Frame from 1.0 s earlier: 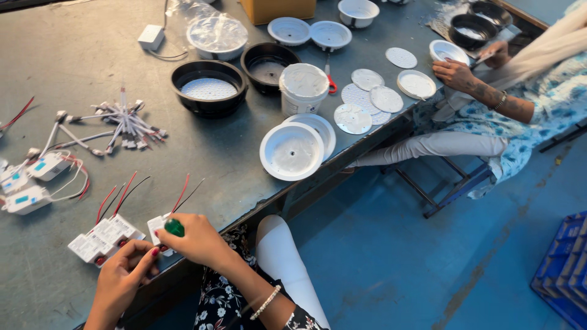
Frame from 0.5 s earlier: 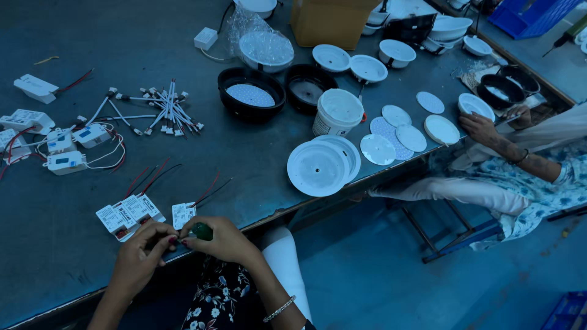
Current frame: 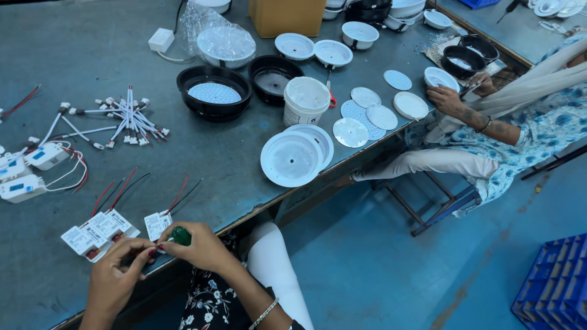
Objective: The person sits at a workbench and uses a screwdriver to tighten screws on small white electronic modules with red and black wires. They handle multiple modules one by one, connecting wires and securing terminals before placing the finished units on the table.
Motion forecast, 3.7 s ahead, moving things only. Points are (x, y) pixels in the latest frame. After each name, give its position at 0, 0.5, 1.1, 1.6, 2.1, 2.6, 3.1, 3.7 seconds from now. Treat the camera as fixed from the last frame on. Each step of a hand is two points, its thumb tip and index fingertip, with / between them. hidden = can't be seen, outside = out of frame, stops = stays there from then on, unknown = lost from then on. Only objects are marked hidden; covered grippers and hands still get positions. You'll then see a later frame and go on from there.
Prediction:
green-handled screwdriver: (181, 236) (176, 238) (173, 235) (168, 237) (157, 247) (189, 212) (194, 206) (193, 204)
right hand: (162, 248)/(163, 243) (161, 245)/(166, 239) (163, 246)/(167, 241) (158, 248)/(168, 237) (154, 257)/(166, 243) (182, 215)/(189, 206) (184, 211)/(193, 210) (183, 209)/(194, 209)

